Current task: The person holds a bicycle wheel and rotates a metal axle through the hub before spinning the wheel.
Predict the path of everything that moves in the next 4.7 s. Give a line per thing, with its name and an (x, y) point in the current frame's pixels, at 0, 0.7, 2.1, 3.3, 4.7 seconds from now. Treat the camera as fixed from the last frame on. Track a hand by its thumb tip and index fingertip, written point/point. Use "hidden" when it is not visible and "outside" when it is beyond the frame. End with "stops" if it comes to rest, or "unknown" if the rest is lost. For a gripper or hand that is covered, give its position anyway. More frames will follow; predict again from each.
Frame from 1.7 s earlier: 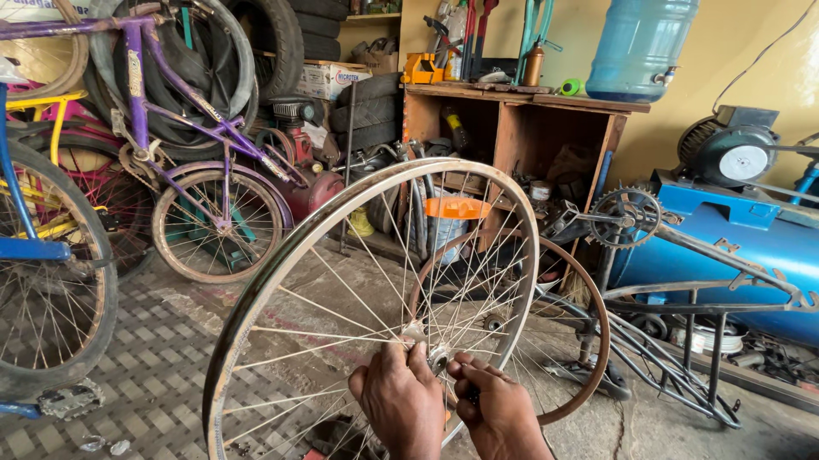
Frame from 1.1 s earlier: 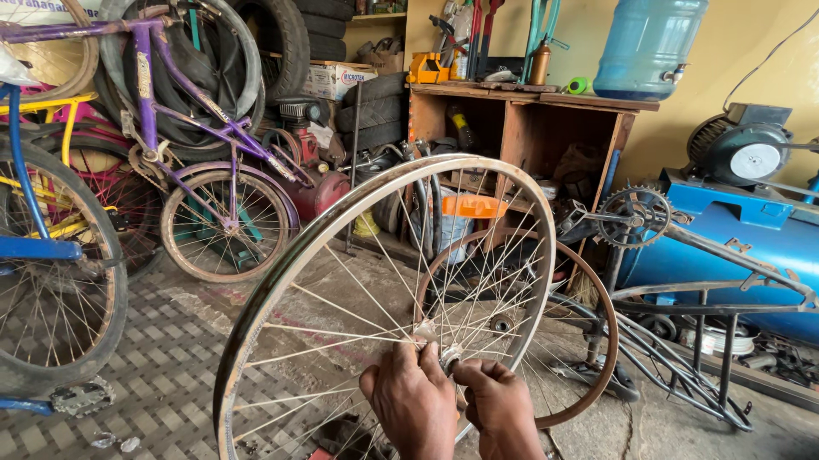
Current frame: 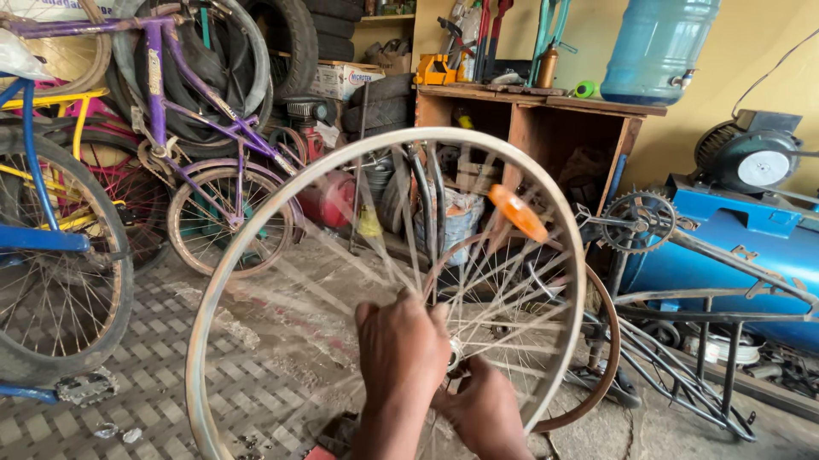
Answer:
silver bicycle wheel with orange reflectors: (429, 342) (464, 321) (444, 346) (453, 347) (438, 335)
left hand: (441, 307)/(424, 320) (466, 393)/(438, 357) (449, 387)/(404, 353) (457, 395)/(417, 359) (450, 380)/(405, 367)
right hand: (431, 391)/(465, 374) (473, 335)/(471, 346) (491, 365)/(476, 363) (481, 368)/(485, 364) (485, 352)/(480, 337)

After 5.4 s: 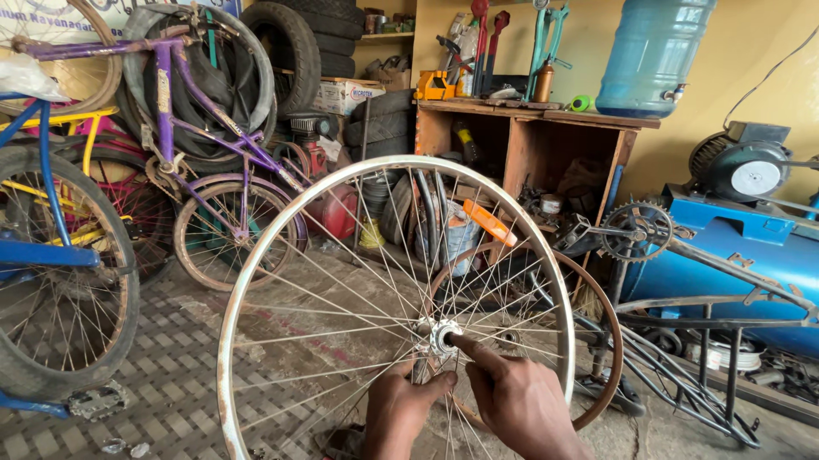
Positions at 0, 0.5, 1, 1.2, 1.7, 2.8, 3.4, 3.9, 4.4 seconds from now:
silver bicycle wheel with orange reflectors: (435, 336) (440, 337) (461, 341) (484, 344) (487, 355) (385, 340) (402, 363) (518, 380) (528, 428)
left hand: (454, 376)/(410, 365) (459, 375)/(419, 364) (488, 384)/(457, 349) (505, 388)/(472, 351) (512, 403)/(481, 365) (419, 378)/(399, 360) (429, 403)/(408, 384) (545, 429)/(524, 404) outside/(509, 441)
right hand: (471, 367)/(456, 330) (463, 362)/(454, 340) outside outside outside outside outside outside outside

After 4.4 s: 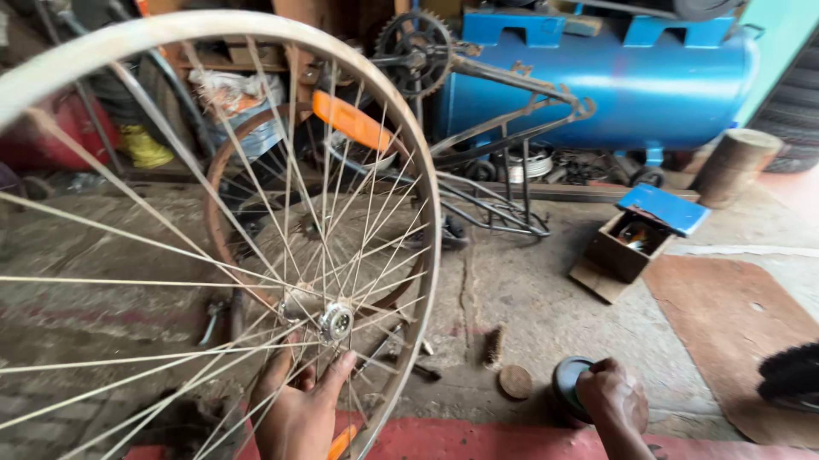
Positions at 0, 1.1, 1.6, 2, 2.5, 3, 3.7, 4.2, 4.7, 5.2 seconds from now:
silver bicycle wheel with orange reflectors: (316, 313) (256, 366) (188, 354) (137, 377) stops
metal axle: (415, 369) (422, 361) (375, 219) (169, 266) (127, 295) (111, 289) (120, 295) (111, 288) stops
small dark cone nut: hidden hidden hidden hidden (234, 294) (234, 283) (234, 289) (249, 280) (242, 284) (240, 286)
left hand: (350, 360)/(304, 333) (318, 374)/(284, 351) (213, 262)/(172, 219) (208, 303)/(179, 276) (156, 278)/(182, 289) (138, 271)/(176, 284) (152, 279)/(186, 286) (122, 268)/(164, 254) (146, 265)/(179, 267) (156, 266)/(188, 262)
right hand: (590, 374)/(595, 369) (437, 358)/(434, 354) (393, 196)/(383, 197) (284, 243)/(274, 251) (253, 285)/(248, 287) (254, 277)/(254, 283) (244, 290)/(248, 294) (255, 277)/(257, 292) (254, 279)/(258, 288) (242, 295)/(251, 288)

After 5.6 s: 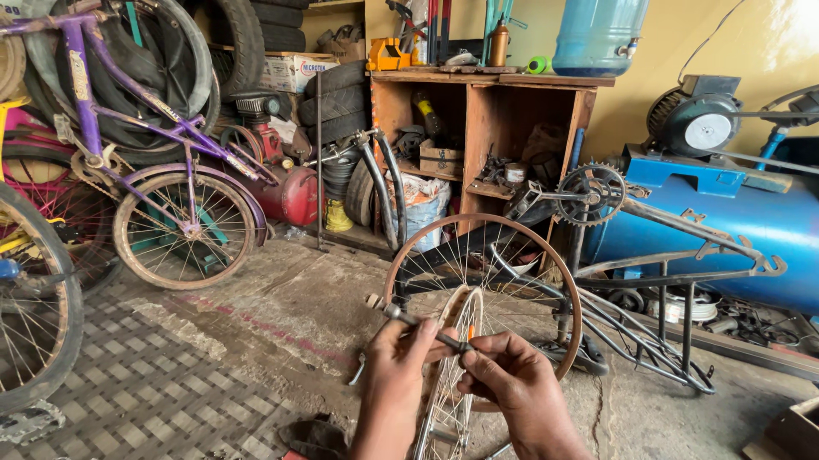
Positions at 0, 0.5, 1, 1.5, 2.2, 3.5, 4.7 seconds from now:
metal axle: (429, 331) (426, 330) (435, 336) (435, 333) (432, 331) (440, 301) (434, 320)
small dark cone nut: (466, 349) (466, 354) (467, 367) hidden hidden hidden hidden
left hand: (427, 317)/(434, 325) (428, 327)/(439, 333) (432, 319)/(440, 331) (430, 320)/(442, 321) (428, 316)/(437, 318) (431, 285)/(442, 286) (434, 305)/(442, 306)
right hand: (471, 356)/(471, 352) (495, 339)/(471, 373) (475, 340)/(457, 367) (469, 350)/(467, 359) (456, 354)/(449, 375) (461, 330)/(459, 345) (460, 340)/(453, 359)

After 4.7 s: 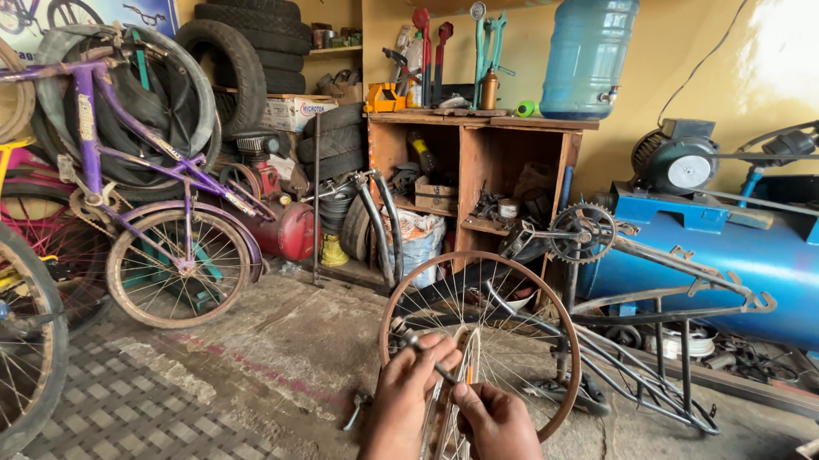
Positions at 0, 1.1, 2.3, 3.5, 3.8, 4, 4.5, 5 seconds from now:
right hand: (459, 384)/(452, 404) (473, 379)/(460, 399) (477, 377)/(462, 396) (476, 377)/(460, 396) (475, 375)/(456, 394) (479, 376)/(460, 395) (480, 378)/(463, 396) (484, 376)/(468, 397)

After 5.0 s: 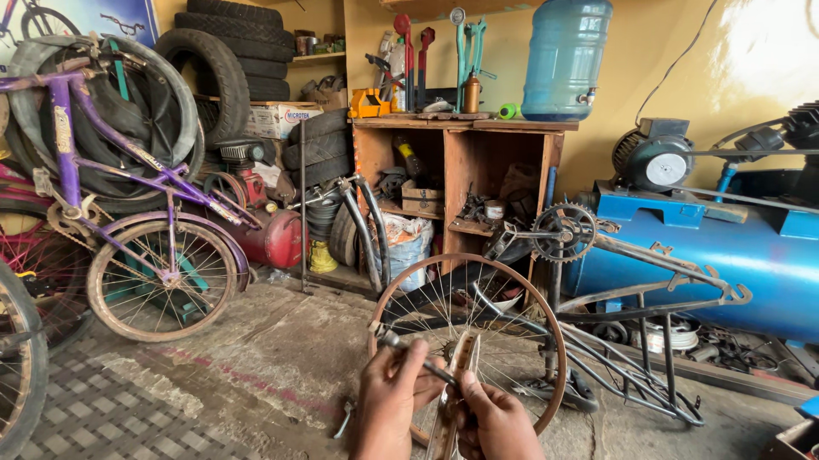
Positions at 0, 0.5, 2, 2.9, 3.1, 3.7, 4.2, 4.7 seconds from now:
silver bicycle wheel with orange reflectors: (445, 424) (445, 424) (441, 341) (411, 356) (415, 352) (393, 378) (415, 372) (388, 383)
metal axle: (425, 363) (419, 366) (375, 343) (392, 347) (397, 348) (423, 356) (448, 363) (423, 376)
left hand: (421, 347)/(427, 351) (412, 352)/(426, 351) (361, 341)/(376, 347) (356, 337)/(391, 346) (370, 347)/(384, 353) (334, 340)/(379, 350) (370, 345)/(391, 351) (336, 343)/(365, 351)
right hand: (469, 376)/(454, 398) (472, 375)/(457, 395) (605, 379)/(608, 345) (588, 400)/(581, 358) (552, 427)/(557, 374) (439, 425)/(435, 419) (519, 344)/(503, 338) (484, 367)/(461, 353)

